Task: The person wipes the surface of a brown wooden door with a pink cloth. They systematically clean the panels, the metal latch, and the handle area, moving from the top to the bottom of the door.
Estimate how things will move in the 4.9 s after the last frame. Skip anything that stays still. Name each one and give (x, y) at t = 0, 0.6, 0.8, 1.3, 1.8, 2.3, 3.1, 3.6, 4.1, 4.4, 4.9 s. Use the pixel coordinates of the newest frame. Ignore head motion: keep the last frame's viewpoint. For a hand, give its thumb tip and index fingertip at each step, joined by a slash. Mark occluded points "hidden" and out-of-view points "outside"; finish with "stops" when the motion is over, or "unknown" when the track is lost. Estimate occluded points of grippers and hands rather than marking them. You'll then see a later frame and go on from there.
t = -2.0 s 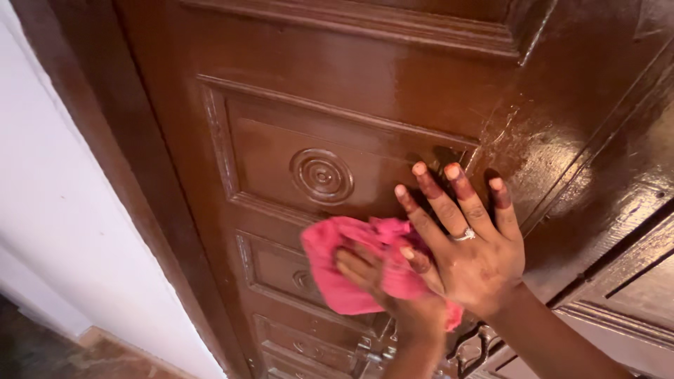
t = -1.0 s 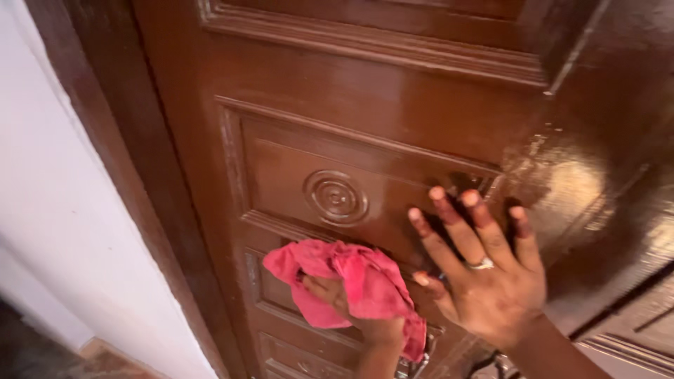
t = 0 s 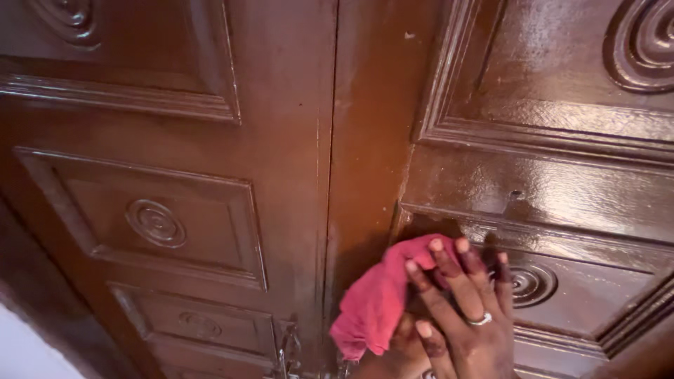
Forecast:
pink cloth: (388, 293) (468, 304) (470, 311) (372, 304) (344, 305) (323, 165) outside outside (332, 31) outside outside
left hand: (455, 290)/(456, 270) (460, 290)/(457, 267) (449, 296)/(448, 273) (382, 313)/(387, 292) (366, 323)/(378, 298) (403, 183)/(417, 130) outside (365, 23)/outside (377, 49)/outside outside (382, 4)/outside
right hand: (421, 313)/(415, 262) (499, 316)/(493, 267) (496, 320)/(495, 277) (400, 320)/(401, 283) (354, 317)/(359, 289) (368, 181)/(379, 123) outside outside outside outside outside

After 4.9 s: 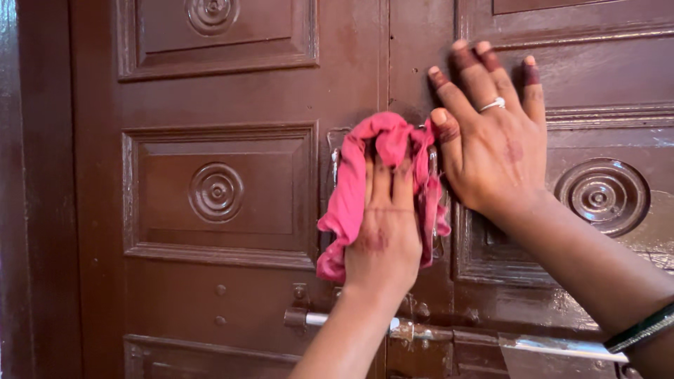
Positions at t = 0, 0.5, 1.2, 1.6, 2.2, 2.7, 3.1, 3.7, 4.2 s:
pink cloth: (381, 184) (387, 248) (389, 259) (381, 290) (560, 218) (647, 210) (555, 194) outside (574, 185)
left hand: (416, 195)/(400, 151) (408, 267)/(398, 208) (420, 287)/(406, 230) (438, 336)/(431, 268) (576, 241)/(661, 158) (451, 171)/(442, 130) (448, 169)/(432, 151) (471, 186)/(444, 175) (459, 186)/(448, 173)
right hand: (441, 112)/(439, 70) (454, 120)/(453, 66) (452, 240)/(473, 181) (430, 327)/(461, 268) (665, 278)/outside (564, 196)/(615, 170) (468, 199)/(493, 160) (615, 173)/outside (480, 200)/(500, 185)

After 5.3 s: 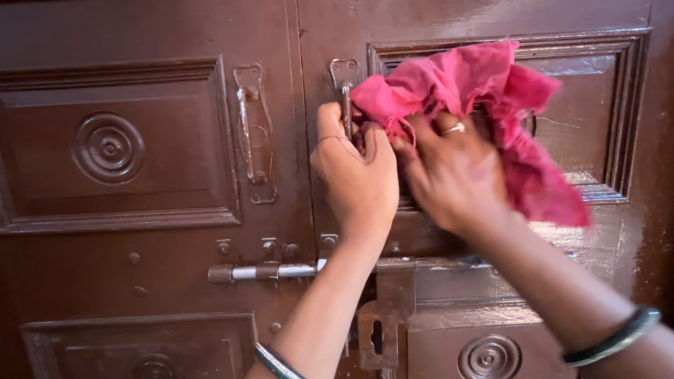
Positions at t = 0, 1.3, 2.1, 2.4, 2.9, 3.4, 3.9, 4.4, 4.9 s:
pink cloth: (479, 121) (573, 99) (469, 186) (504, 208) (634, 153) (629, 94) (624, 171) (488, 131) (490, 46)
left hand: (368, 125)/(357, 121) (371, 130)/(354, 119) (370, 133)/(346, 116) (370, 131)/(351, 116) (398, 138)/(334, 92) (391, 142)/(334, 99) (392, 161)/(366, 106) (391, 160)/(368, 118) (361, 131)/(338, 91)
right hand: (402, 143)/(412, 123) (518, 128)/(540, 120) (400, 228)/(427, 237) (474, 248)/(499, 236) (607, 170)/(625, 189) (616, 116)/(626, 114) (592, 184)/(597, 194) (427, 176)/(443, 167) (410, 36)/(430, 10)

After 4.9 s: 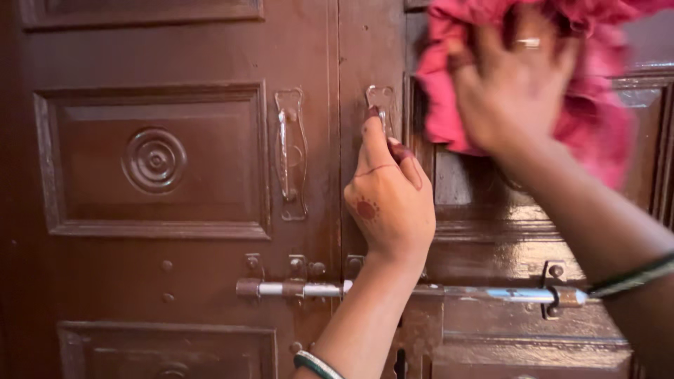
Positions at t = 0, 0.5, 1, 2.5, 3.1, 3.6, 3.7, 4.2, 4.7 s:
pink cloth: (532, 74) (516, 36) (550, 30) (592, 55) (544, 81) (512, 103) (517, 106) (522, 163) (573, 181)
left hand: (399, 152)/(380, 114) (445, 40)/outside (466, 1)/outside (410, 50)/outside (406, 47)/outside (412, 46)/(396, 9) (414, 46)/(397, 12) (406, 64)/(400, 40) (433, 105)/(433, 60)
right hand: (450, 62)/(471, 38) (455, 86)/(452, 52) (459, 41)/(485, 6) (520, 64)/(545, 47) (468, 97)/(483, 82) (439, 111)/(459, 101) (436, 122)/(456, 114) (450, 169)/(477, 166) (498, 192)/(536, 223)

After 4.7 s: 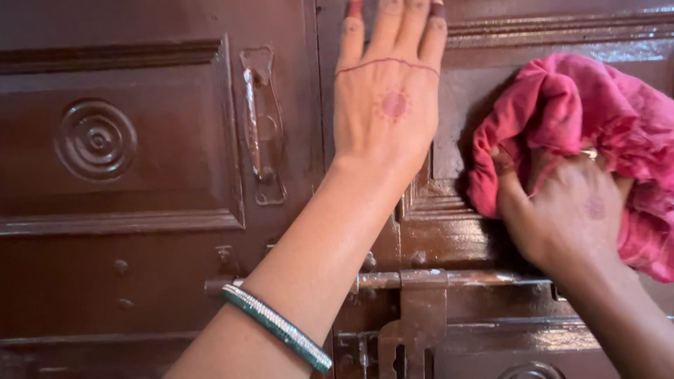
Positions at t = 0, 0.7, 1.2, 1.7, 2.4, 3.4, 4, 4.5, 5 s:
pink cloth: (579, 147) (523, 267) outside outside (553, 365) outside outside outside outside
left hand: (426, 61)/(425, 4) (485, 286)/(479, 224) outside outside outside outside/(498, 370) outside outside outside/(404, 377)
right hand: (497, 164)/(539, 196) (412, 270)/(435, 233) (403, 348)/(423, 313) (450, 368)/(468, 347) (486, 358)/(504, 334) outside outside (551, 376)/(592, 358) outside/(490, 353)

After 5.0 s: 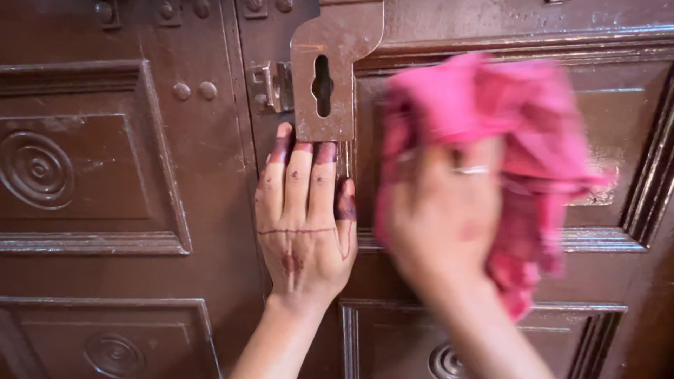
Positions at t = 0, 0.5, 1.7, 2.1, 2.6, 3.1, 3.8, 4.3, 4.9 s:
pink cloth: (495, 158) (554, 159) (485, 148) (652, 166) (617, 236) (431, 255) (381, 227) (356, 257) (392, 246)
left hand: (347, 184)/(330, 141) (344, 185)/(328, 141) (394, 184)/(376, 133) (416, 189)/(395, 133) (404, 203)/(397, 144) (331, 234)/(328, 178) (348, 268)/(340, 199) (329, 315)/(327, 248) (364, 280)/(365, 214)
right hand: (415, 148)/(434, 94) (510, 145)/(553, 93) (399, 169)/(415, 123) (618, 142)/outside (539, 231)/(563, 200) (361, 289)/(357, 246) (305, 255)/(312, 219) (319, 293)/(322, 249) (338, 274)/(335, 242)

